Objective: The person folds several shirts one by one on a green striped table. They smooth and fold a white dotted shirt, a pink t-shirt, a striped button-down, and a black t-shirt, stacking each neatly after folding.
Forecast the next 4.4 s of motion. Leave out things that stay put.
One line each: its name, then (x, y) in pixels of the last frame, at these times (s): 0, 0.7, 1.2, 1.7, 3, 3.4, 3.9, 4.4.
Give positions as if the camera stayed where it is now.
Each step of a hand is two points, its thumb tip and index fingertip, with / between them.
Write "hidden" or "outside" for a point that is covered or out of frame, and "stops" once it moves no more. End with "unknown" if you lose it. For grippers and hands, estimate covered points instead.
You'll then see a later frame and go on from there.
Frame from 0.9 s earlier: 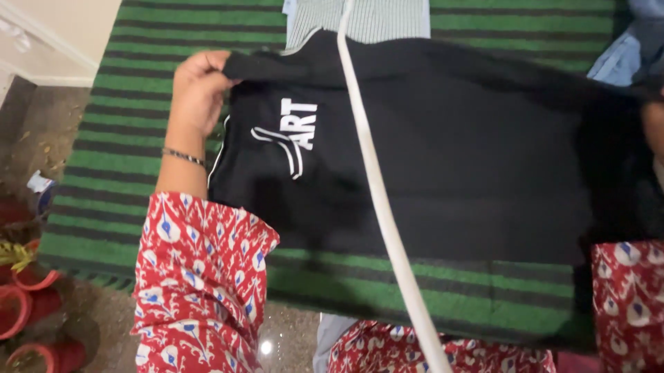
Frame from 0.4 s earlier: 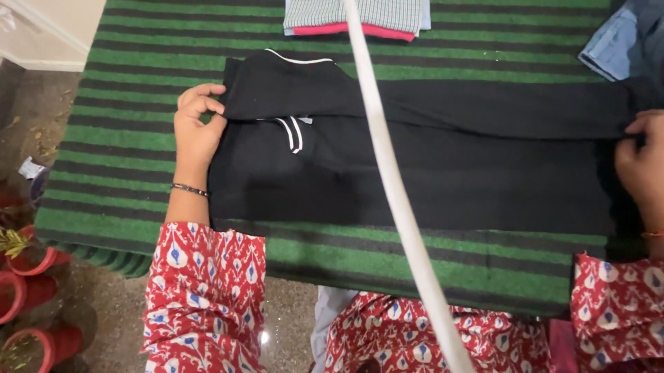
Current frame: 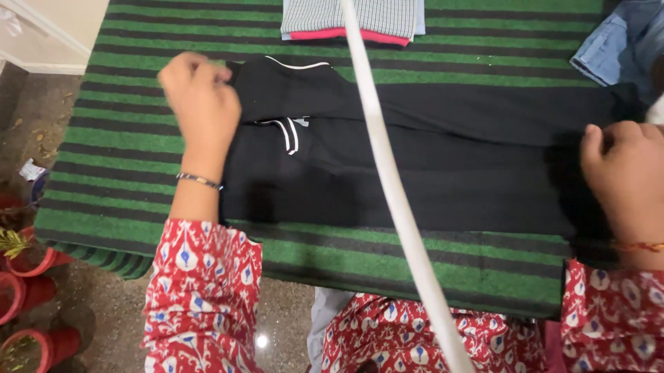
black t-shirt with white trim: (427, 151) (424, 158) (424, 154) (422, 160) (424, 148) (409, 151) (413, 149) (414, 143)
left hand: (223, 89)/(229, 80) (283, 72)/(276, 57) (262, 184)/(261, 171) (276, 170)/(267, 167) (395, 159)/(393, 129) (459, 156)/(450, 114) (458, 155)/(452, 113) (497, 161)/(485, 117)
right hand: (596, 145)/(602, 149) (547, 153)/(554, 146) (549, 156)/(553, 151) (556, 163)/(550, 150) (545, 137)/(549, 126) (591, 102)/(588, 78) (644, 80)/outside (598, 128)/(652, 135)

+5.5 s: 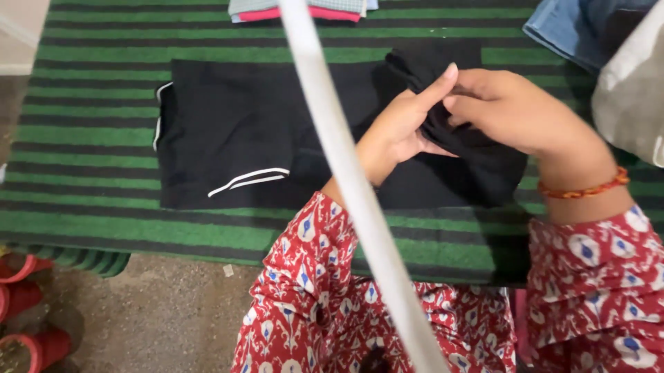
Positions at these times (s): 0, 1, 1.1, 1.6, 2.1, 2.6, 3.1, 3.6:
black t-shirt with white trim: (358, 130) (268, 135) (264, 139) (308, 121) (423, 99) (416, 93) (417, 96) (416, 100)
left hand: (451, 68)/(466, 89) (183, 133)/(186, 107) (184, 131)/(185, 104) (234, 121)/(220, 93) (337, 77)/(339, 55) (327, 122)/(303, 57) (325, 140)/(308, 92) (321, 80)/(313, 80)
right hand: (449, 102)/(439, 97) (349, 121)/(370, 125) (340, 121)/(360, 101) (392, 102)/(390, 61) (523, 112)/(535, 85) (514, 165)/(512, 149) (520, 177)/(516, 162) (474, 125)/(490, 93)

